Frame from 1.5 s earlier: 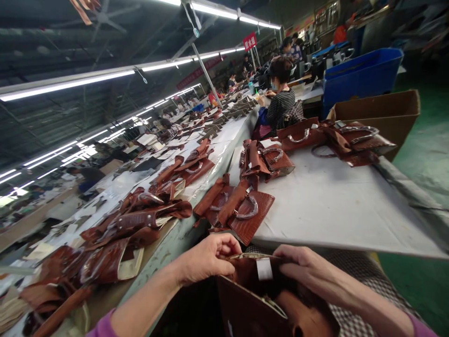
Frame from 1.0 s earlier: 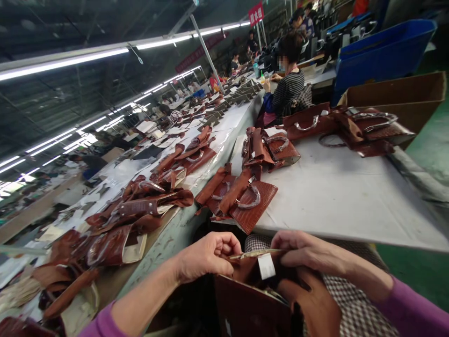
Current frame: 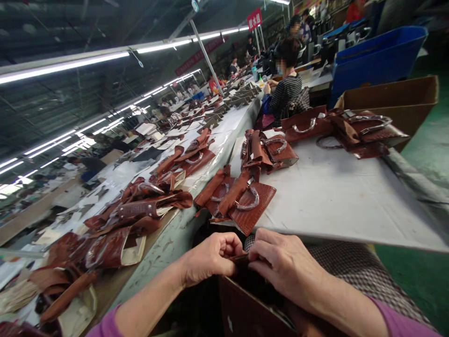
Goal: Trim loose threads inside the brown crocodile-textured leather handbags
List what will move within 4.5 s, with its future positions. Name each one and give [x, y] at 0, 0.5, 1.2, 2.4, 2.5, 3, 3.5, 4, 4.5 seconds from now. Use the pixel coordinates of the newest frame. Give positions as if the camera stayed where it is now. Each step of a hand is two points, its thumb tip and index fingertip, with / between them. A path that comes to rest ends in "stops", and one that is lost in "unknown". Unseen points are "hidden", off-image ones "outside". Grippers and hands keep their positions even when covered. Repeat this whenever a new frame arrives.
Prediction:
brown crocodile-textured leather handbag: [254, 301] [256, 299] [254, 297] [258, 293] [258, 293] [259, 291] [259, 291] [260, 293] [264, 291]
left hand: [236, 276]/[241, 259] [239, 272]/[243, 256] [241, 266]/[240, 254] [250, 265]/[243, 257] [251, 264]/[243, 257] [254, 263]/[252, 256] [252, 260]/[253, 255] [252, 260]/[251, 257] [250, 258]/[245, 252]
right hand: [256, 262]/[254, 264] [264, 263]/[260, 268] [253, 259]/[252, 266] [265, 257]/[264, 255] [265, 256]/[264, 254] [262, 255]/[258, 247] [269, 257]/[258, 252] [264, 254]/[259, 259] [274, 259]/[271, 254]

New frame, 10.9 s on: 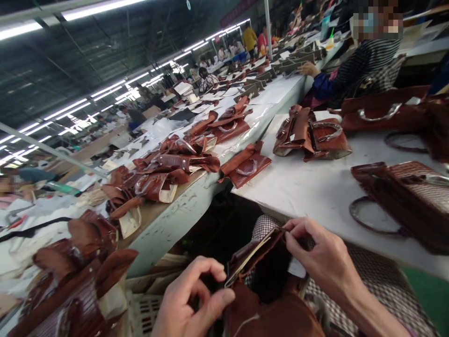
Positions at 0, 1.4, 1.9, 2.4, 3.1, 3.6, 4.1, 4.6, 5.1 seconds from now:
brown crocodile-textured leather handbag: [270, 290] [268, 263] [268, 262] [266, 265] [262, 276] [262, 265] [265, 263] [269, 264] [271, 262]

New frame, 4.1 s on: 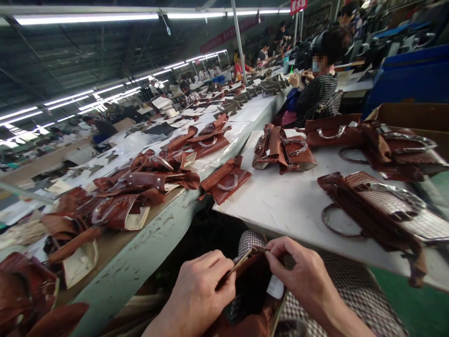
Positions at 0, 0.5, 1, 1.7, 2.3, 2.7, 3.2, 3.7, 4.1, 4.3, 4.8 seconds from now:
brown crocodile-textured leather handbag: [249, 295] [253, 295] [255, 292] [253, 295] [256, 290] [256, 289] [244, 299] [250, 305] [251, 309] [260, 293] [285, 304]
left hand: [229, 271]/[232, 284] [244, 263]/[244, 274] [252, 261]/[260, 253] [255, 256]/[256, 266] [255, 252]/[257, 263] [255, 255]/[255, 267] [258, 255]/[266, 261] [225, 284]/[214, 308] [239, 278]/[238, 265] [256, 253]/[258, 268] unknown
right hand: [272, 254]/[275, 262] [271, 254]/[274, 262] [272, 257]/[275, 264] [273, 259]/[277, 265] [277, 262]/[277, 263] [276, 260]/[282, 254] [271, 259]/[276, 256] [273, 256]/[280, 252] [271, 265]/[277, 261] [270, 262]/[279, 254] [259, 247]/[247, 241]

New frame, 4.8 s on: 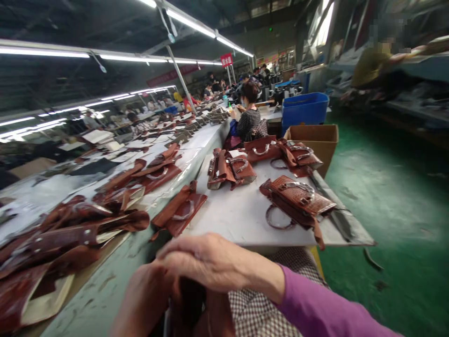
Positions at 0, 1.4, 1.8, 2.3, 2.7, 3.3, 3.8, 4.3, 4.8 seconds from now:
brown crocodile-textured leather handbag: [196, 304] [199, 305] [196, 300] [205, 298] [204, 297] [199, 307] [199, 302] [206, 308] [207, 312]
right hand: [173, 265]/[171, 264] [233, 284]/[225, 286] [228, 285]/[211, 275] [217, 276]/[213, 272] [217, 268]/[211, 272] [204, 280]/[198, 269] [199, 270]/[198, 285] [204, 273]/[200, 285] [191, 286]/[190, 286]

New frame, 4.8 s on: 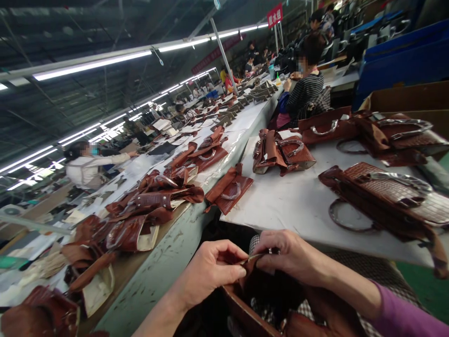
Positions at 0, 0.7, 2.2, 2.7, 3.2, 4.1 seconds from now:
left hand: [248, 273]/[248, 263] [245, 272]/[246, 263] [244, 277]/[242, 265] [253, 274]/[243, 268] [250, 264]/[246, 269] [239, 273]/[235, 276]
right hand: [255, 267]/[253, 265] [258, 263]/[254, 268] [253, 270]/[250, 268] [255, 269]/[250, 267] [254, 268]/[253, 266] [252, 268]/[247, 276]

